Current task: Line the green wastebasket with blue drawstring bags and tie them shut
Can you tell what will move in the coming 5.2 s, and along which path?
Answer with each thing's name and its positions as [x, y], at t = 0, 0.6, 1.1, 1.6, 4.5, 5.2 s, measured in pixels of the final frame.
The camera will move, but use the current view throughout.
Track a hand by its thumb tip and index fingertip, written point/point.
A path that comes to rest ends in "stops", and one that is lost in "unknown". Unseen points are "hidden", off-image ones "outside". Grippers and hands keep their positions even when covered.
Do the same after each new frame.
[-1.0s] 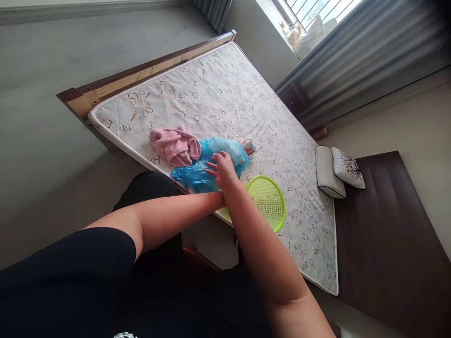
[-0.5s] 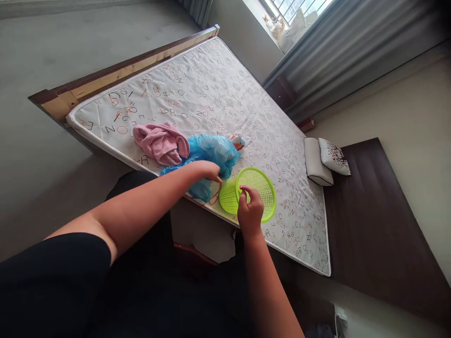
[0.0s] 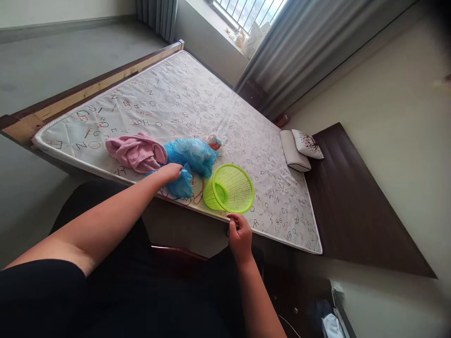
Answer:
blue drawstring bag with red string: [180, 184] [194, 193] [227, 190] [234, 205] [232, 197] [227, 202]
left hand: [184, 175]/[185, 174] [194, 159]/[206, 154] [189, 168]/[188, 161] unknown
right hand: [232, 218]/[227, 217] [210, 186]/[214, 181] [267, 196]/[266, 190] [225, 202]/[230, 189] [253, 204]/[254, 206] [250, 204]/[250, 205]

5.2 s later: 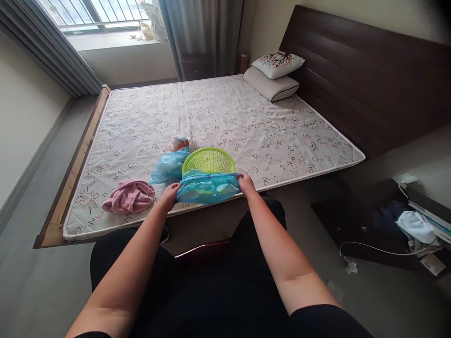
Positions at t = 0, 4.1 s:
blue drawstring bag with red string: [208, 188] [207, 216]
green mesh wastebasket: [209, 167] [203, 211]
left hand: [185, 182]/[181, 185] [185, 195]/[194, 185]
right hand: [236, 173]/[238, 174] [201, 211]/[199, 212]

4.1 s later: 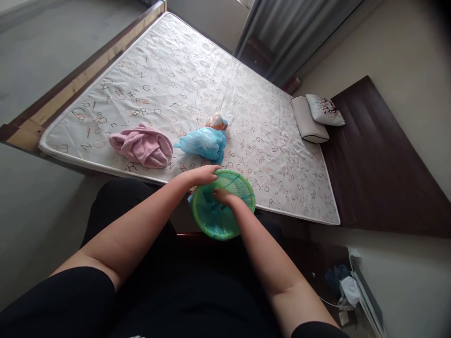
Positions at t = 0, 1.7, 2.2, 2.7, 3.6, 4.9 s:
blue drawstring bag with red string: [221, 208] [218, 177] [219, 177] [217, 177] [212, 178] [211, 181]
green mesh wastebasket: [223, 204] [217, 173] [217, 172] [218, 174] [216, 172] [218, 176]
clear and orange plastic wrapper: [219, 121] hidden hidden [241, 151] [219, 179] [219, 179]
left hand: [213, 179]/[222, 174] [204, 148]/[200, 146] [206, 157]/[201, 156] [205, 154]/[204, 153] [193, 160]/[192, 165] [181, 165]/[183, 168]

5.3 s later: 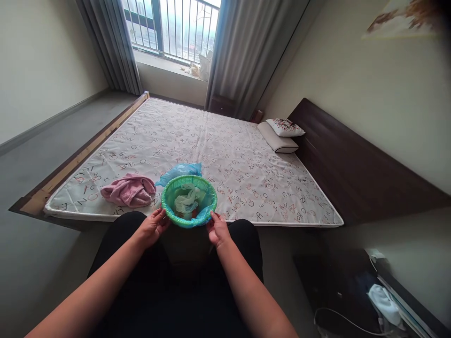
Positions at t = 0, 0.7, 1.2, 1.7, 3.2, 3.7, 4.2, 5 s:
blue drawstring bag with red string: [192, 210] [183, 215] [183, 215] [189, 215] [204, 206] [203, 205] [206, 208] [215, 200]
green mesh wastebasket: [189, 201] [187, 206] [187, 206] [187, 206] [187, 206] [187, 206] [187, 206] [215, 200]
left hand: [167, 211]/[165, 209] [162, 201]/[156, 209] [175, 216]/[176, 218] [180, 217]/[182, 219] [183, 199]/[180, 197] [176, 197]/[179, 193] [191, 204]/[199, 197] [189, 202]/[198, 206]
right hand: [208, 211]/[214, 213] [207, 217]/[211, 221] [195, 226]/[198, 225] [223, 193]/[228, 194] [224, 193]/[228, 194] [232, 199]/[229, 198] [211, 197]/[209, 197] [240, 192]/[239, 194]

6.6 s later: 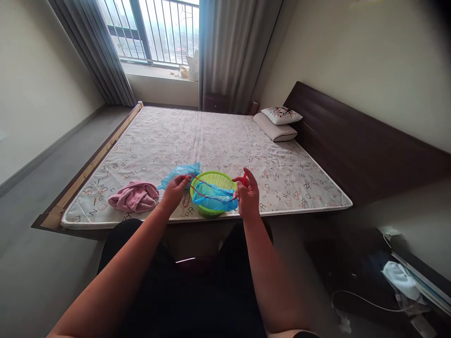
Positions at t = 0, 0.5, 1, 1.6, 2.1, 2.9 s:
left hand: [190, 178]/[191, 182] [217, 188]/[217, 191] [223, 194]/[225, 184] [214, 196]/[216, 199] [217, 197]/[215, 181] [220, 192]/[224, 191]
right hand: [237, 182]/[242, 168] [212, 188]/[220, 168] [225, 182]/[231, 169] [241, 175]/[247, 173] [236, 177]/[241, 176] [235, 171]/[237, 168]

